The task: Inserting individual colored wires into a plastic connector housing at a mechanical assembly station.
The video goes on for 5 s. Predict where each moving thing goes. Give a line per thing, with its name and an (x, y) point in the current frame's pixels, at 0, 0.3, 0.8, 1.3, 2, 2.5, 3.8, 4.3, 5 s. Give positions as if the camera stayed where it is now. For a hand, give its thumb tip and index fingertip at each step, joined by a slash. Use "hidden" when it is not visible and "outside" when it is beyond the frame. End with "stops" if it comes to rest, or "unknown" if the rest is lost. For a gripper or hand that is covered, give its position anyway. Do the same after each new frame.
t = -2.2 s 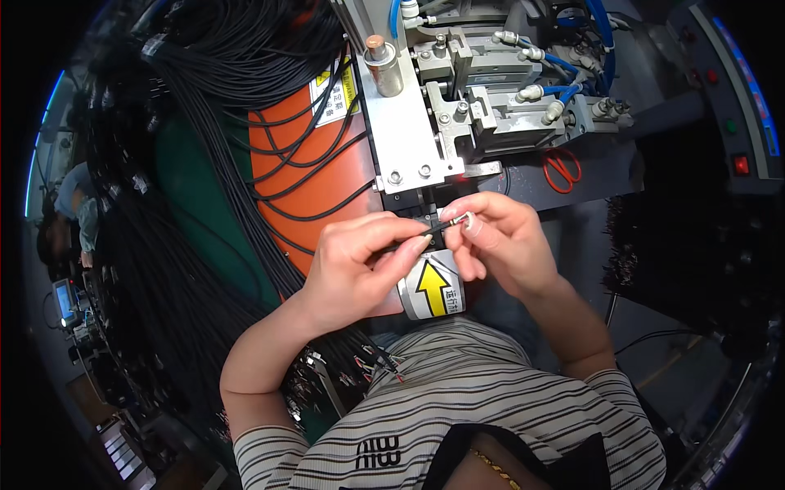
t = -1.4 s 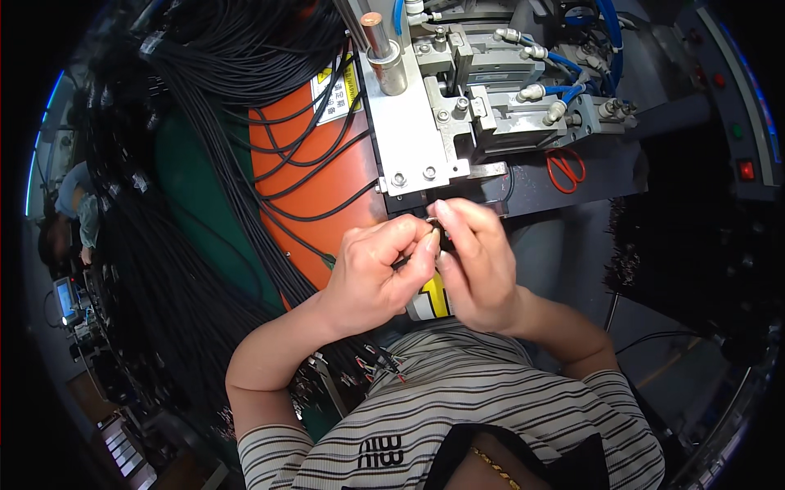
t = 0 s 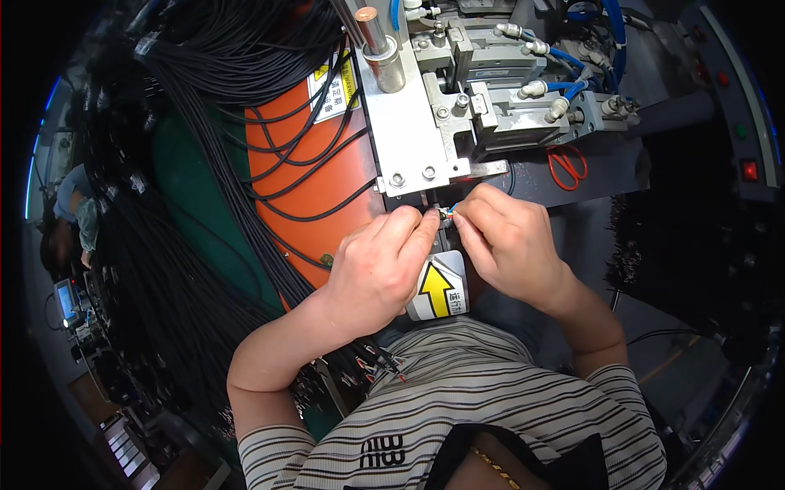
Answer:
bundle of black cables: (254, 238) (254, 238) (254, 238) (308, 306) (306, 239) (312, 232) (268, 209) (278, 195) (290, 203)
black cable with colored wires: (392, 223) (394, 218) (394, 213) (347, 203) stops
left hand: (413, 248)/(437, 212) (421, 260)/(446, 217) (412, 250)/(425, 219) (282, 214)/(280, 189) (305, 304)/(301, 289) (336, 304)/(325, 275) (405, 273)/(399, 242) (411, 244)/(418, 213) (427, 253)/(424, 239)
right hand: (462, 220)/(464, 217) (462, 218)/(463, 211) (457, 215)/(462, 209) (345, 366)/(342, 350) (369, 335)/(355, 332) (355, 352)/(358, 363) (461, 224)/(444, 203) (450, 230)/(443, 213) (447, 241)/(436, 220)

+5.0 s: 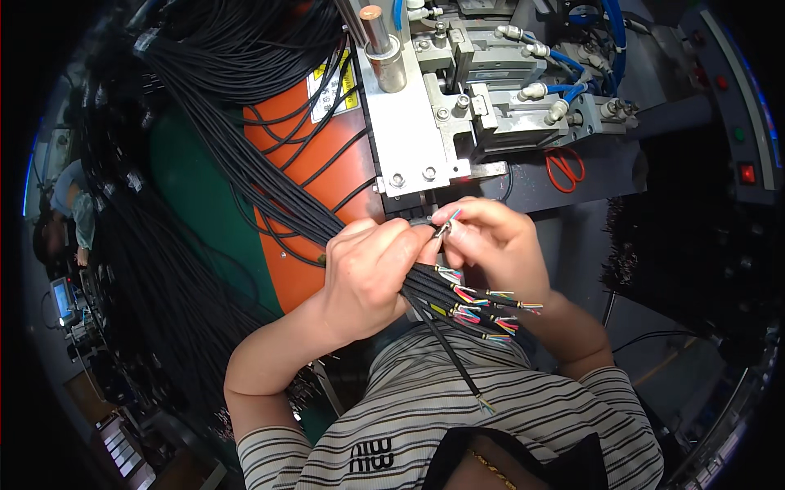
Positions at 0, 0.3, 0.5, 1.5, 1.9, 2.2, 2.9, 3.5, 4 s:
bundle of black cables: (288, 202) (286, 202) (288, 203) (286, 204) (287, 208) (289, 202) (266, 207) (280, 200) (289, 197)
black cable with colored wires: (415, 247) (413, 250) (413, 247) (401, 222) (402, 223) (401, 218) (394, 218) (351, 204) (351, 204)
left hand: (426, 253)/(424, 239) (422, 255)/(420, 241) (419, 254)/(420, 237) (415, 266)/(428, 214) (417, 261)/(437, 221) (418, 258)/(447, 214) (367, 251)/(388, 224) (416, 256)/(418, 232) (433, 249)/(423, 243)
right hand: (446, 242)/(435, 221) (450, 238)/(436, 214) (457, 228)/(432, 223) (456, 222)/(464, 218) (456, 221)/(462, 218) (458, 221)/(463, 214) (459, 214)/(465, 208) (452, 233)/(434, 225) (436, 245)/(431, 208)

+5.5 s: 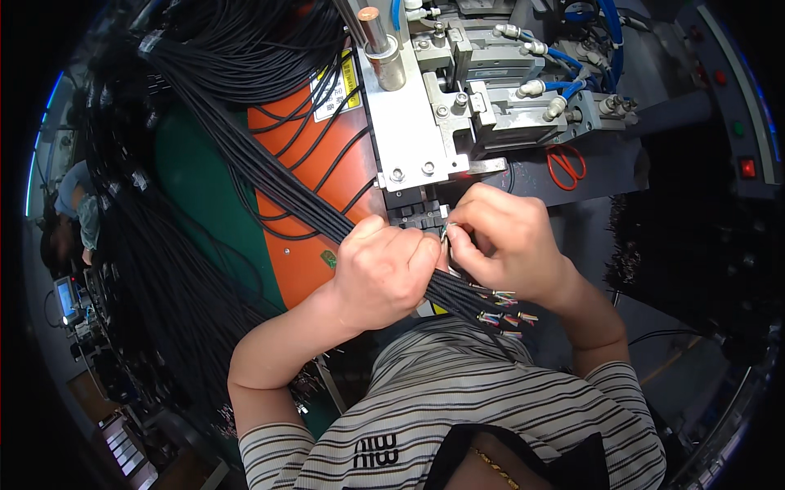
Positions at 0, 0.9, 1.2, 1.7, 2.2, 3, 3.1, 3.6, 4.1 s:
bundle of black cables: (293, 197) (295, 198) (284, 196) (270, 202) (282, 201) (293, 195) stops
black cable with colored wires: (421, 255) (402, 216) (402, 218) (374, 204) (346, 188) stops
left hand: (427, 257)/(426, 250) (425, 253)/(446, 212) (402, 248)/(419, 221) (382, 252)/(397, 222) (420, 256)/(425, 228) (433, 252)/(442, 226) (438, 248)/(439, 226) (431, 244)/(429, 231) (430, 261)/(430, 247)
right hand: (456, 229)/(461, 226) (455, 212)/(456, 207) (455, 219)/(455, 208) (458, 261)/(442, 237) (450, 232)/(433, 216) (447, 222)/(439, 211) (446, 230)/(441, 206) (458, 222)/(434, 207) (456, 227)/(455, 223)

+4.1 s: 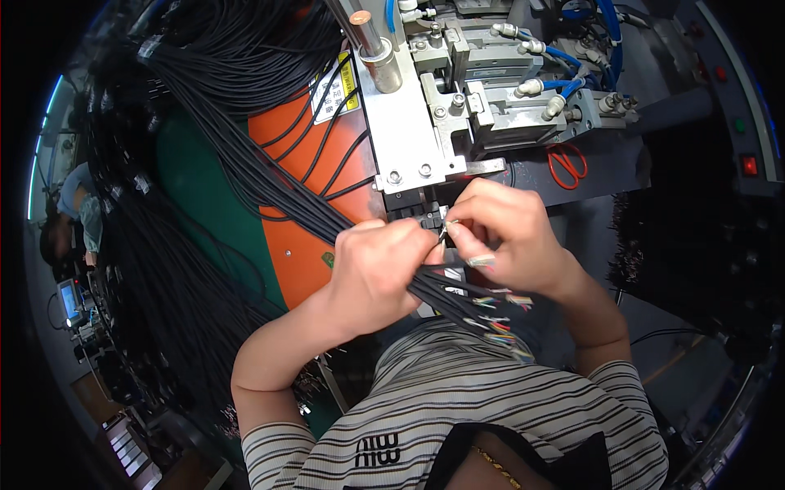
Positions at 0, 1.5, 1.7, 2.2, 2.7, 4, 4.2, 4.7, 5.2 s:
bundle of black cables: (290, 198) (282, 208) (264, 204) (277, 198) (283, 198) (283, 198) (282, 201) (286, 201) (288, 200)
black cable with colored wires: (423, 251) (401, 222) (400, 220) (352, 199) stops
black cable with colored wires: hidden hidden hidden (419, 232) (419, 238) (418, 240) (420, 248) (405, 225) (402, 218)
left hand: (430, 261)/(430, 247) (413, 247)/(431, 217) (375, 248)/(393, 220) (421, 247)/(424, 220) (438, 241)/(429, 232) (435, 266)/(424, 256) (418, 261)/(428, 227) (420, 262)/(440, 215) (424, 254)/(448, 210)
right hand: (456, 228)/(455, 223) (461, 212)/(459, 202) (460, 212)/(462, 207) (461, 220)/(443, 214) (450, 239)/(440, 197) (453, 224)/(449, 218) (459, 224)/(463, 219) (459, 219)/(465, 218) (456, 218)/(462, 216)

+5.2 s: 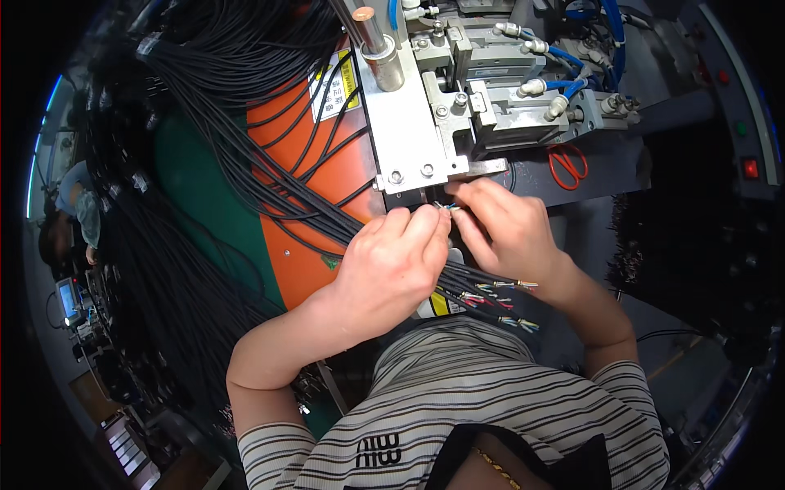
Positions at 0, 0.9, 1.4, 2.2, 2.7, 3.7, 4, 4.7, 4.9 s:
black cable with colored wires: (402, 217) (350, 194) stops
black cable with colored wires: hidden (419, 243) (421, 234) (421, 244) (422, 231) (430, 254) (429, 258) (405, 222) (409, 224)
left hand: (424, 253)/(449, 209) (416, 265)/(423, 232) (418, 253)/(423, 230) (441, 246)/(424, 245) (426, 236)/(426, 243) (431, 254)/(420, 257) (433, 263)/(419, 264) (414, 255)/(435, 210) (414, 261)/(443, 219)
right hand: (456, 217)/(462, 215) (436, 229)/(441, 229) (460, 222)/(437, 220) (466, 222)/(448, 188) (461, 217)/(435, 213) (459, 234)/(453, 232) (457, 244)/(451, 242) (461, 216)/(465, 215) (460, 218)/(464, 214)

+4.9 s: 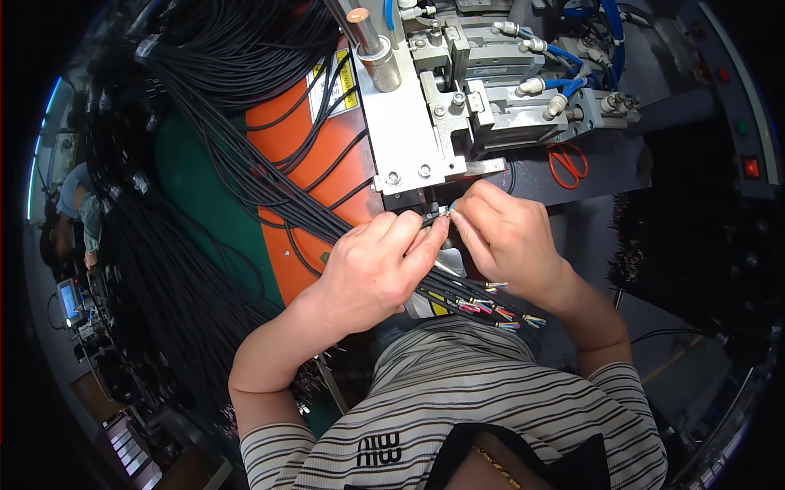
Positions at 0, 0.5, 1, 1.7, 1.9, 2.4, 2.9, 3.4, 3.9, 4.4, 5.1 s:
bundle of black cables: (283, 198) (284, 200) (285, 200) (267, 205) (266, 207) (272, 208) (274, 206) (275, 207) (275, 206) (273, 213) (275, 214)
black cable with colored wires: (407, 225) (407, 227) (406, 224) (358, 207) stops
black cable with colored wires: hidden hidden hidden (440, 234) (433, 235) (421, 238) (418, 232) (417, 232) (417, 233) (402, 224) (401, 218)
left hand: (414, 262)/(442, 220) (416, 258)/(440, 222) (418, 262)/(444, 214) (410, 264)/(413, 234) (408, 266)/(407, 243) (425, 255)/(427, 225) (433, 250)/(430, 235) (422, 262)/(420, 249) (427, 249)/(418, 264) (419, 254)/(435, 216) (420, 252)/(445, 210)
right hand: (460, 219)/(463, 215) (461, 218)/(462, 214) (458, 210)/(461, 209) (450, 247)/(437, 219) (452, 241)/(440, 226) (461, 215)/(439, 207) (447, 233)/(436, 194) (455, 226)/(433, 218) (454, 228)/(441, 222) (461, 221)/(467, 218) (459, 208)/(460, 203)

